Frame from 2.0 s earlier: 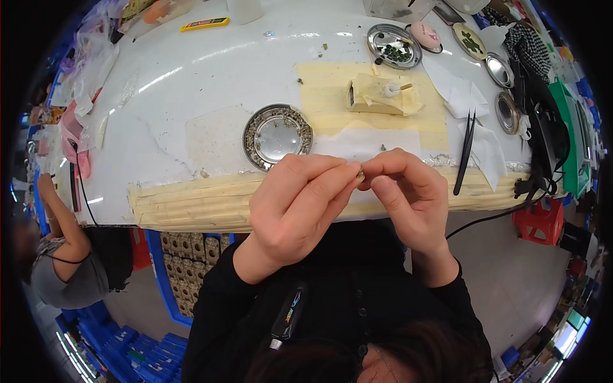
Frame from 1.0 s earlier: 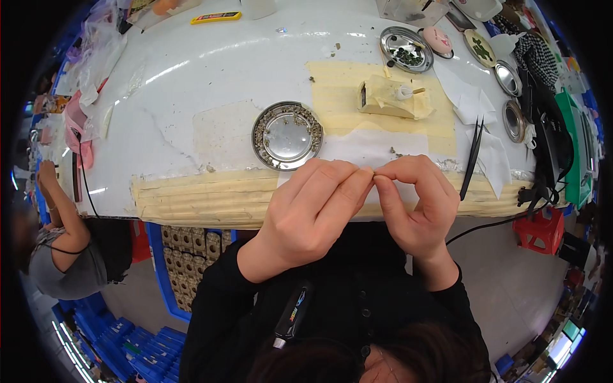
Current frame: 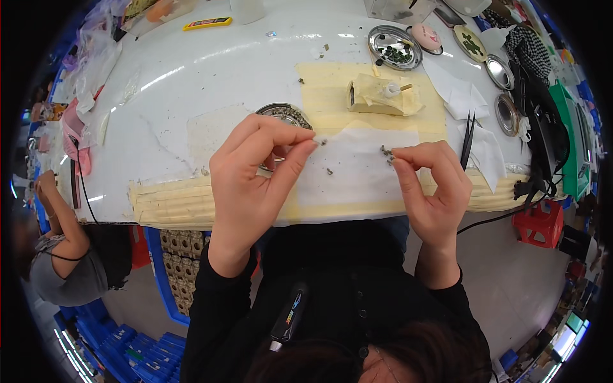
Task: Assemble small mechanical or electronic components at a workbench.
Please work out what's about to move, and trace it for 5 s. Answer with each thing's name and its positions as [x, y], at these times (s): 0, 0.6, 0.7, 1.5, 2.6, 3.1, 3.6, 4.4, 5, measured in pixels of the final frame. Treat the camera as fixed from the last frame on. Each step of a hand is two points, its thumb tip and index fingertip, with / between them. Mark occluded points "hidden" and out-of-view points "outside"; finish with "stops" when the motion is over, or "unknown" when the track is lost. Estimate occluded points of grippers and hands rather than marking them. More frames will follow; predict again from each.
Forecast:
small metal component: [324, 143] [401, 208] [401, 208] hidden [354, 191] [356, 185] [352, 175] [348, 173] hidden
left hand: [303, 148]/[304, 141] [305, 140]/[314, 137] [295, 138]/[300, 131] [270, 136]/[272, 124] [343, 192]/[348, 185] [348, 194]/[351, 178] [341, 178]/[342, 163] [347, 185]/[341, 170] [345, 179]/[345, 165]
right hand: [395, 164]/[399, 155] [422, 147]/[426, 140] [427, 158]/[430, 150] [398, 191]/[406, 183] [356, 195]/[366, 181] [363, 184]/[367, 175] [361, 188]/[356, 170] [361, 186]/[359, 166] [360, 181]/[358, 162]

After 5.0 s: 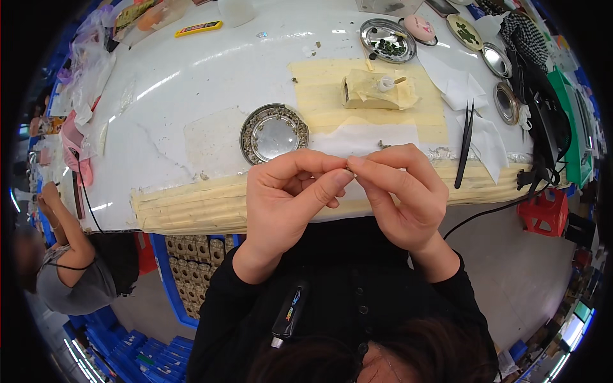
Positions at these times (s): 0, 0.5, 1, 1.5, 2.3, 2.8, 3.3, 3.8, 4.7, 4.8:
right hand: [358, 178]/[354, 159] [361, 177]/[358, 162] [361, 177]/[365, 168] [364, 176]/[365, 166] [368, 177]/[358, 176] [369, 172]/[366, 167] [370, 172]/[370, 156] stops

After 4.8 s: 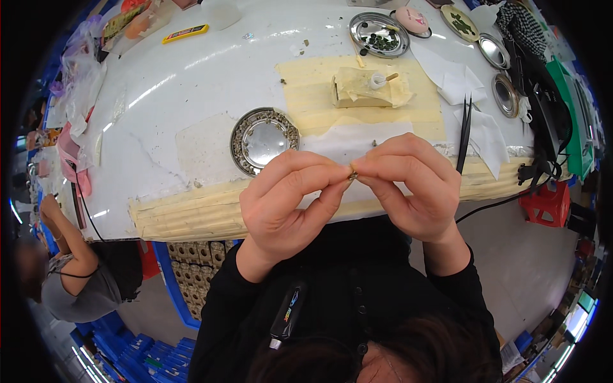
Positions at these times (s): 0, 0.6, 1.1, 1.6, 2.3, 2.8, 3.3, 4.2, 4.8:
small metal component: [352, 176] [353, 183] [354, 172] [354, 174] [353, 173] [355, 176] [354, 173] [349, 159] [351, 155]
glue needle with yellowish handle: [392, 77] [392, 77] [392, 77] [392, 77] [392, 77] [392, 77] [392, 77] [418, 92] [404, 137]
left hand: [342, 178]/[341, 166] [341, 184]/[342, 174] [342, 177]/[341, 166] [343, 175]/[343, 162] [344, 176]/[343, 164] [344, 179]/[343, 168] [343, 176]/[345, 164] [332, 165]/[337, 152] [338, 158]/[341, 147]
right hand: [361, 174]/[362, 162] [362, 179]/[363, 173] [361, 170]/[360, 160] [361, 172]/[362, 169] [363, 172]/[366, 170] [361, 175]/[361, 172] [362, 170]/[366, 168] [422, 95]/[432, 88] [419, 136]/[407, 126]

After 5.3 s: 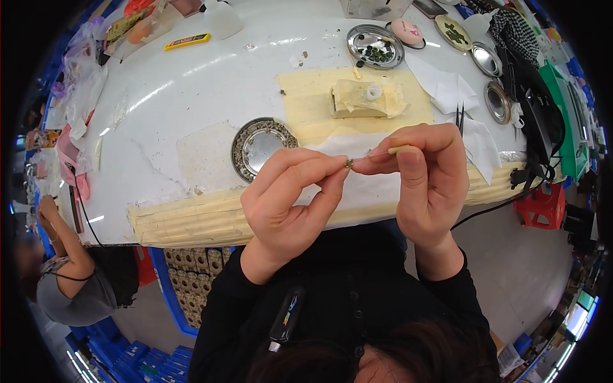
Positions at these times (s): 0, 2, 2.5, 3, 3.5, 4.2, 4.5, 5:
small metal component: [349, 164] [348, 163] [348, 162] [348, 162] [345, 162] [339, 165] [362, 171] [437, 162]
glue needle with yellowish handle: [393, 150] [391, 158] [386, 169] [423, 144] [414, 98] [382, 89] stops
left hand: [337, 167]/[338, 156] [335, 168]/[336, 157] [337, 168]/[338, 155] [337, 167]/[337, 157] [336, 168]/[334, 157] [329, 170]/[329, 160] [353, 178]/[355, 169] [425, 167]/[434, 159]
right hand: [404, 150]/[397, 144] [392, 158]/[396, 150] [369, 172]/[382, 159] [429, 144]/[425, 137] [417, 96]/[424, 97] [389, 97]/[395, 81] [492, 168]/[500, 161] [461, 169]/[473, 167]

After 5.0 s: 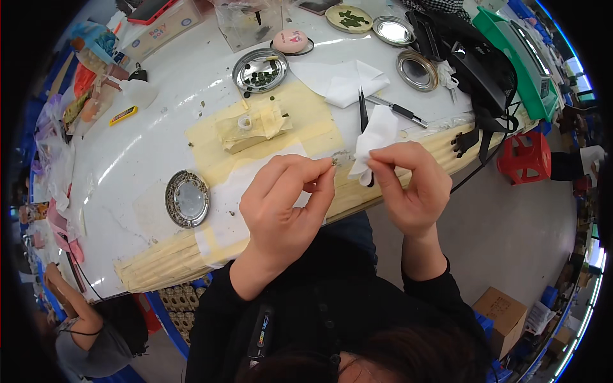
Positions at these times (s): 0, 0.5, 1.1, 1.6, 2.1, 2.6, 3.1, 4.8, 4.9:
small metal component: [334, 163] [337, 166] [328, 183] [312, 191] [282, 199] [263, 204] [232, 191] stops
glue needle with yellowish handle: [255, 118] [255, 118] [255, 118] [255, 118] [255, 118] [255, 118] [258, 117] [247, 170] [248, 169]
white tissue: [375, 142] [373, 144] [357, 144] stops
left hand: [325, 171]/[326, 161] [328, 172]/[327, 164] [316, 189]/[316, 176] [301, 197]/[298, 185] [273, 205]/[266, 195] [257, 209]/[248, 199] [230, 198]/[219, 191] [235, 195]/[223, 188] [235, 195]/[223, 188]
right hand: [368, 160]/[378, 152] [408, 121]/[411, 109] [335, 179]/[332, 182] [318, 186]/[316, 189] [288, 195]/[289, 195] [271, 191]/[272, 189] [272, 118]/[273, 109] [259, 162]/[259, 161] [260, 162]/[259, 161]

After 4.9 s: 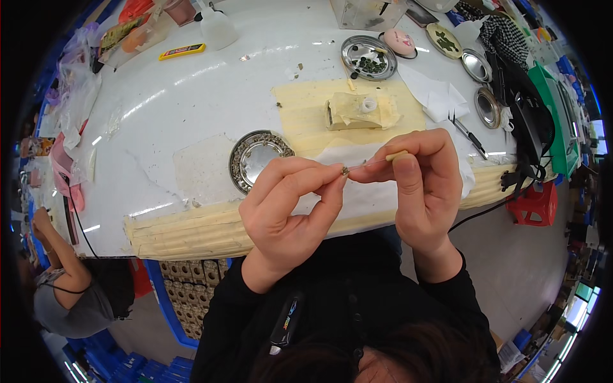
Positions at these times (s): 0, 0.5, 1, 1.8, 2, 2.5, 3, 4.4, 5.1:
small metal component: [345, 171] [346, 173] [341, 171] [349, 172] [351, 176] [348, 172] [357, 178] [361, 183] [361, 197]
glue needle with yellowish handle: [392, 156] [393, 150] [379, 98] stops
left hand: [336, 175]/[335, 164] [335, 176]/[335, 165] [332, 178]/[330, 167] [337, 178]/[338, 168] [340, 180]/[340, 171] [335, 176]/[340, 166] [344, 183]/[348, 173] [344, 187]/[350, 177] [348, 198]/[354, 186]
right hand: [406, 154]/[392, 150] [410, 143]/[393, 145] [393, 102]/[396, 92] [358, 171]/[361, 167] [357, 175]/[356, 175] [355, 170]/[363, 168] [364, 173]/[358, 177] [366, 183]/[368, 181] [370, 183]/[352, 193]

